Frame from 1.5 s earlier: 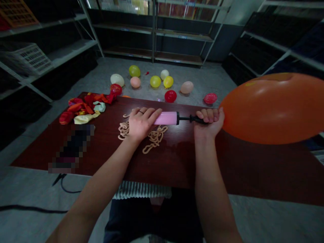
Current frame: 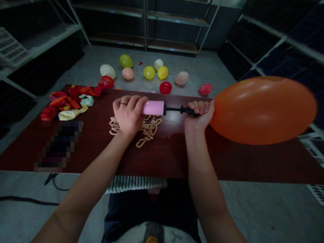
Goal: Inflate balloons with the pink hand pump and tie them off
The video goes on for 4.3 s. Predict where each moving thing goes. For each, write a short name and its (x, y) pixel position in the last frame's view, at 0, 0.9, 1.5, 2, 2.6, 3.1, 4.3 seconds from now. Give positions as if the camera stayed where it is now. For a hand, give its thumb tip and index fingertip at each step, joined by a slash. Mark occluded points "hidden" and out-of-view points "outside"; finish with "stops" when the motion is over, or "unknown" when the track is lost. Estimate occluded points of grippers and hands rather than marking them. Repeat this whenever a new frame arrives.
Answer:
orange balloon: (263, 110) (283, 123) (259, 107) (255, 91) (248, 105) (210, 74) (148, 80)
pink hand pump: (159, 108) (154, 107) (163, 111) (145, 122) (124, 121) (123, 136) (123, 136)
left hand: (145, 109)/(148, 99) (137, 105)/(141, 96) (150, 111)/(153, 102) (164, 118)/(161, 112) (147, 121)/(145, 115) (147, 141)/(145, 127) (160, 111)/(176, 109)
right hand: (216, 96)/(205, 113) (227, 103)/(218, 116) (212, 96)/(200, 114) (187, 97)/(182, 115) (203, 94)/(192, 113) (168, 97)/(173, 115) (157, 114)/(167, 125)

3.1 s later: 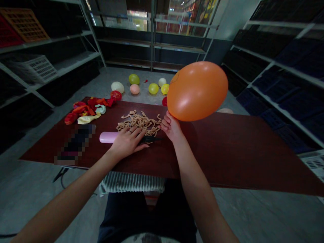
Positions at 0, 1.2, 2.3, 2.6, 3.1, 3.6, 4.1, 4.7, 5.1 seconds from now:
orange balloon: (197, 91) (150, 94) (137, 90) (135, 92) (129, 91) (127, 90) (118, 86) (141, 74) (146, 80)
short beige string: hidden hidden hidden hidden hidden (157, 123) (159, 112) (178, 71) (162, 69)
left hand: (147, 144)/(147, 132) (159, 118)/(172, 117) (154, 114)/(164, 112) (155, 114)/(161, 112) (150, 111)/(154, 112) (150, 109)/(151, 110) (142, 101)/(145, 102) (160, 70)/(163, 70) (161, 75)/(166, 75)
right hand: (166, 107)/(170, 122) (156, 121)/(164, 129) (159, 118)/(157, 120) (159, 116)/(157, 119) (158, 117)/(158, 118) (156, 126)/(156, 127) (163, 109)/(165, 106) (176, 68)/(175, 59) (161, 71)/(162, 62)

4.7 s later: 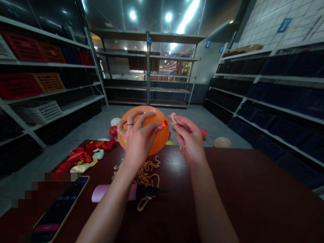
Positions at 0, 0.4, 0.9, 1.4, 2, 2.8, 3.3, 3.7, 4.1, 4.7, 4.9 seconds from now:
orange balloon: (144, 128) (148, 133) (149, 133) (150, 136) (158, 138) (156, 143) (154, 141) (155, 143) (154, 130) (150, 129) (145, 125)
short beige string: (176, 125) (162, 126) (165, 129) (172, 129) (177, 136) (173, 135) (175, 134) (171, 142) (170, 137) stops
left hand: (160, 125)/(163, 124) (161, 127)/(165, 127) (164, 129)/(168, 128) (163, 130)/(169, 130) (172, 143)/(176, 145) (165, 133)/(169, 133) (167, 135)/(171, 134) (169, 139)/(173, 139) (169, 138)/(172, 139) (164, 132)/(165, 132) (162, 132)/(165, 130)
right hand: (173, 123)/(172, 116) (161, 127)/(162, 120) (167, 126)/(166, 123) (173, 125)/(173, 119) (177, 130)/(174, 127) (171, 136)/(170, 132) (179, 122)/(176, 127) (173, 129)/(170, 132) (169, 131)/(169, 130) (166, 134)/(165, 128) (164, 137)/(164, 130)

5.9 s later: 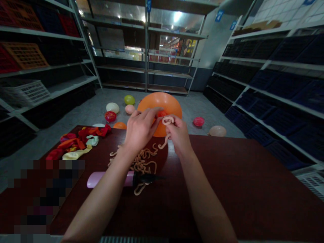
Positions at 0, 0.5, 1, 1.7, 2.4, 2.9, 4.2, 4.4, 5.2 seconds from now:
orange balloon: (159, 112) (153, 69) (166, 86) (173, 117) (181, 123) (180, 124) (166, 86) (165, 102) (166, 96)
short beige string: (167, 128) (161, 129) (181, 122) (171, 126) (184, 134) (165, 122) (160, 123) (161, 123) (158, 125)
left hand: (160, 117)/(161, 110) (164, 115)/(166, 122) (158, 115)/(159, 125) (160, 133)/(165, 132) (164, 135)/(163, 137) (160, 136)/(163, 138) (156, 118)/(159, 125) (158, 120)/(160, 128) (159, 119)/(161, 129)
right hand: (165, 121)/(164, 121) (159, 126)/(154, 127) (175, 117)/(175, 120) (163, 123)/(171, 127) (180, 121)/(177, 122) (170, 120)/(165, 120) (155, 128)/(159, 135) (158, 130)/(164, 134) (160, 126)/(157, 126)

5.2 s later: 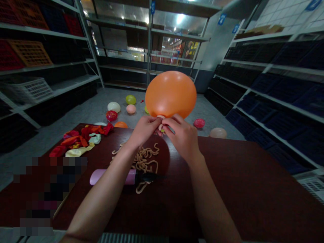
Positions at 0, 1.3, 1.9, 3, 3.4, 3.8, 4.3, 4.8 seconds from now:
orange balloon: (171, 96) (166, 103) (169, 106) (151, 127) (152, 138) (156, 141) (162, 141) (158, 145)
short beige string: (162, 124) (166, 123) (169, 128) (163, 137) (167, 137) (171, 135) (167, 136) (154, 138)
left hand: (163, 118)/(165, 128) (164, 117)/(160, 129) (169, 123)/(163, 134) (164, 127)/(157, 130) (167, 130)/(172, 117) (168, 120)/(170, 127) (165, 116)/(162, 128) (157, 109)/(156, 121)
right hand: (164, 125)/(161, 125) (167, 129)/(164, 111) (170, 124)/(166, 124) (165, 125)/(158, 125) (166, 124)/(160, 128) (164, 125)/(161, 123) (171, 124)/(166, 120) (155, 132)/(154, 131)

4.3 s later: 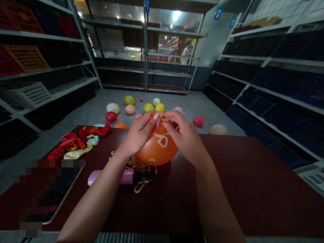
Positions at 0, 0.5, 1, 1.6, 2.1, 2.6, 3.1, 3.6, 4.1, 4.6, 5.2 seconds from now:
orange balloon: (156, 140) (152, 144) (154, 140) (159, 141) (156, 138) (153, 135) (161, 142) (157, 128) (154, 126) (152, 127) (159, 130)
short beige string: (161, 135) (148, 137) (159, 129) (161, 129) (165, 121) (165, 130) (160, 135) (160, 133) (169, 128) (172, 128) (164, 128)
left hand: (158, 115)/(156, 127) (150, 108)/(150, 120) (142, 102)/(143, 115) (156, 111)/(158, 123) (156, 110)/(157, 124) (161, 116)/(160, 128) (159, 114)/(160, 126) (154, 109)/(156, 122) (160, 117)/(160, 125) (163, 121)/(162, 121) (168, 123)/(166, 122)
right hand: (165, 123)/(160, 119) (149, 132)/(148, 130) (169, 131)/(166, 138) (157, 128)/(157, 119) (164, 120)/(161, 124) (162, 123)/(162, 126) (169, 116)/(165, 121) (159, 126)/(159, 129) (166, 123)/(165, 128) (169, 121)/(167, 126) (157, 128)/(156, 123)

